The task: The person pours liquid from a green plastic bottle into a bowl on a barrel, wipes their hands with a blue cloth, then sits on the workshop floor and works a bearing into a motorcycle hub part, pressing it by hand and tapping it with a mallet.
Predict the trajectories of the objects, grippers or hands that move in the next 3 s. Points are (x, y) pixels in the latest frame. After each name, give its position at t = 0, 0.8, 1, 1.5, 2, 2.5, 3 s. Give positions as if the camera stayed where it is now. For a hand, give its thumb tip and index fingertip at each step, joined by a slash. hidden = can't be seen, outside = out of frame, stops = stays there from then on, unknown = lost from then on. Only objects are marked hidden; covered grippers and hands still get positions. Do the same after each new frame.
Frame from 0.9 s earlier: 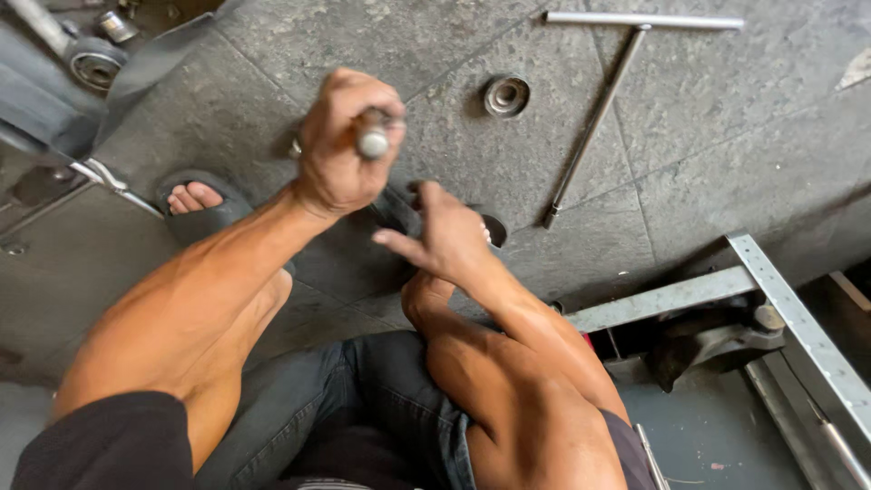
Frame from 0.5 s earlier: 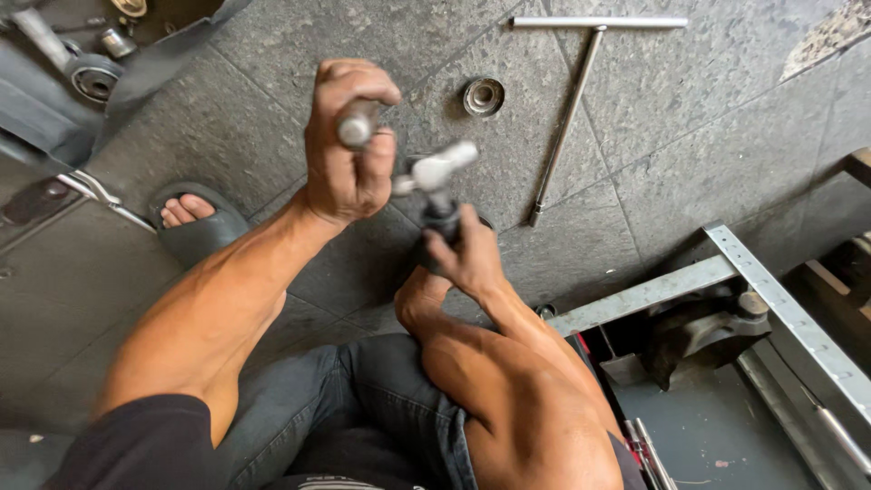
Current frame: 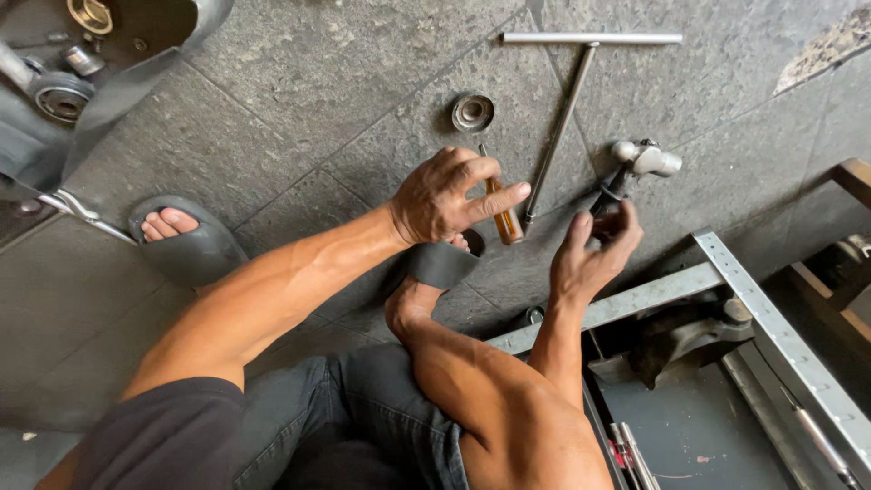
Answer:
amber-handled screwdriver: (501, 204) (505, 176) (505, 170) (500, 164) (495, 172) (493, 168) (494, 163)
left hand: (492, 239)/(523, 193) (499, 159)/(481, 91) (513, 158)/(499, 94) (528, 149)/(505, 101) (532, 141)/(512, 105) (532, 140)/(512, 95) (526, 124)/(514, 97)
right hand: (577, 211)/(622, 194) (501, 199)/(532, 180) (496, 190)/(528, 171) (487, 182)/(524, 164) (480, 182)/(517, 168) (474, 177)/(512, 161) (594, 180)/(643, 175)

